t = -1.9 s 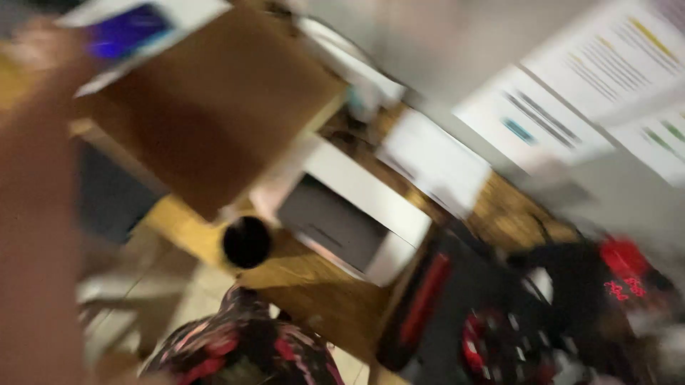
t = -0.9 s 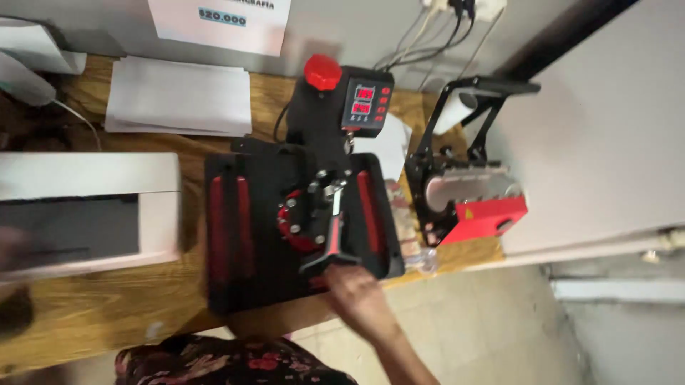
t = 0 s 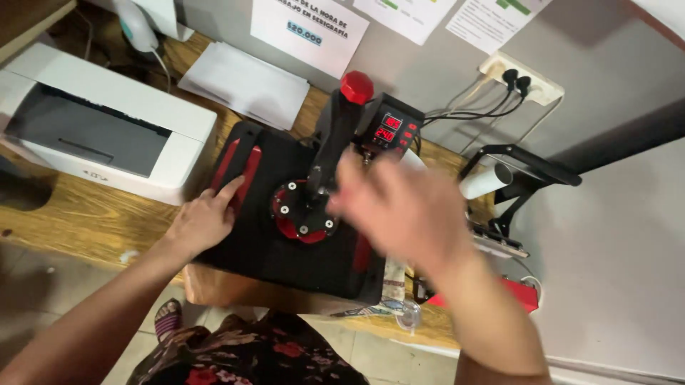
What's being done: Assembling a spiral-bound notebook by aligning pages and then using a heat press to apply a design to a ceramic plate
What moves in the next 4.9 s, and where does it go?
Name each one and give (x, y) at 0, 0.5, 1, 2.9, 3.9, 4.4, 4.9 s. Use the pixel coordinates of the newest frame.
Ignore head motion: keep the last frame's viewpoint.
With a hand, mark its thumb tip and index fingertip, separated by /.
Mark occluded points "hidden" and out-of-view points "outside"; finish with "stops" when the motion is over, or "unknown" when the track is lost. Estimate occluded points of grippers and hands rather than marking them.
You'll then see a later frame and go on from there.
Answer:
black and red heat press head with lever: (302, 212) (303, 211) (311, 216) (389, 170) (363, 185) stops
brown protective sheet: (252, 292) (252, 292) (252, 292) hidden (137, 148) stops
left hand: (229, 210)/(241, 174) (231, 199)/(227, 179) (204, 253)/(206, 244) unknown
right hand: (330, 187)/(350, 156) (385, 102)/(391, 75) (250, 281)/(257, 253) (424, 247)/(435, 220) (431, 187)/(433, 167) outside/(55, 370) outside

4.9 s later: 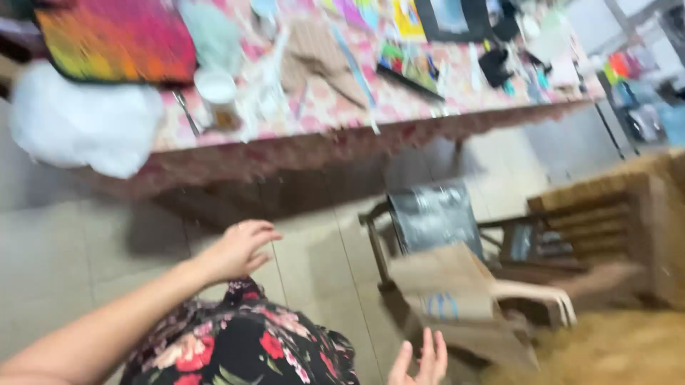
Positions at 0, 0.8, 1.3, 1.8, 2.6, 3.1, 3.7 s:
pink striped towel: (319, 62) (349, 47) outside outside (448, 281) outside outside
left hand: (267, 251)/(280, 232) (346, 80)/(334, 70) outside unknown
right hand: (406, 336)/(425, 327) (420, 133)/(422, 121) (419, 80)/(419, 65) (431, 33)/(431, 13) outside/(520, 378) outside outside

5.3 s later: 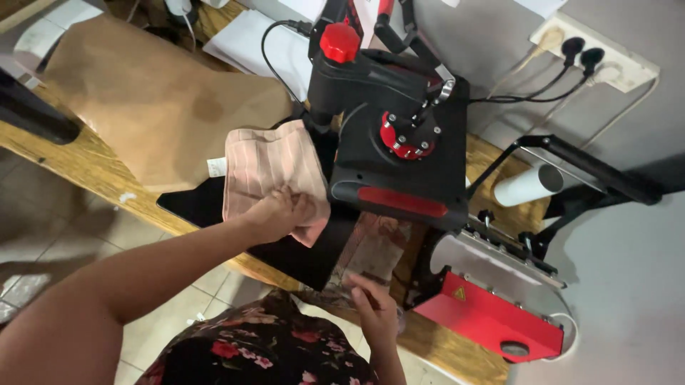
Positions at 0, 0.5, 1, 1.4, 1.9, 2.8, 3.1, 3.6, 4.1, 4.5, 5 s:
white plate: hidden (266, 130) (130, 224) (32, 296) outside outside outside outside outside outside outside
pink striped towel: (273, 176) (232, 162) (74, 304) outside outside outside outside outside outside outside outside
round transfer paper: hidden hidden (97, 234) outside outside outside outside outside outside outside outside
left hand: (295, 214)/(304, 197) (222, 172)/(212, 159) (35, 291)/(49, 271) outside outside outside outside outside outside outside outside
right hand: (354, 290)/(351, 278) (333, 270)/(328, 257) (172, 247)/(165, 239) outside outside outside outside outside outside outside outside

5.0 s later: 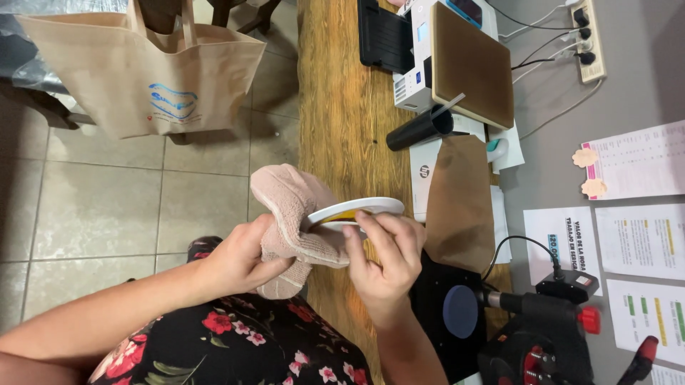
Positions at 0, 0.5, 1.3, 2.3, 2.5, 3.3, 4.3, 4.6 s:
white plate: (354, 212) (348, 211) (344, 209) (338, 205) (338, 204) (331, 202) (333, 174) (333, 171)
pink striped towel: (293, 225) (287, 230) (281, 226) (273, 239) (272, 237) (272, 233) (273, 208) (275, 206)
round transfer paper: (340, 225) (345, 231) (342, 242) (350, 261) (356, 268) hidden (371, 218) (381, 222)
left hand: (294, 254)/(289, 233) (287, 248)/(288, 223) (279, 254)/(284, 221) (271, 250)/(271, 203) (271, 249)/(269, 195) (274, 246)/(266, 187) (287, 246)/(278, 220) (292, 243)/(280, 214)
right hand: (346, 225)/(356, 216) (356, 238)/(349, 239) (349, 263)/(343, 261) (378, 288)/(360, 280) (393, 296)/(378, 288) (403, 272)/(396, 267) (331, 204)/(361, 204) (352, 197)/(372, 219)

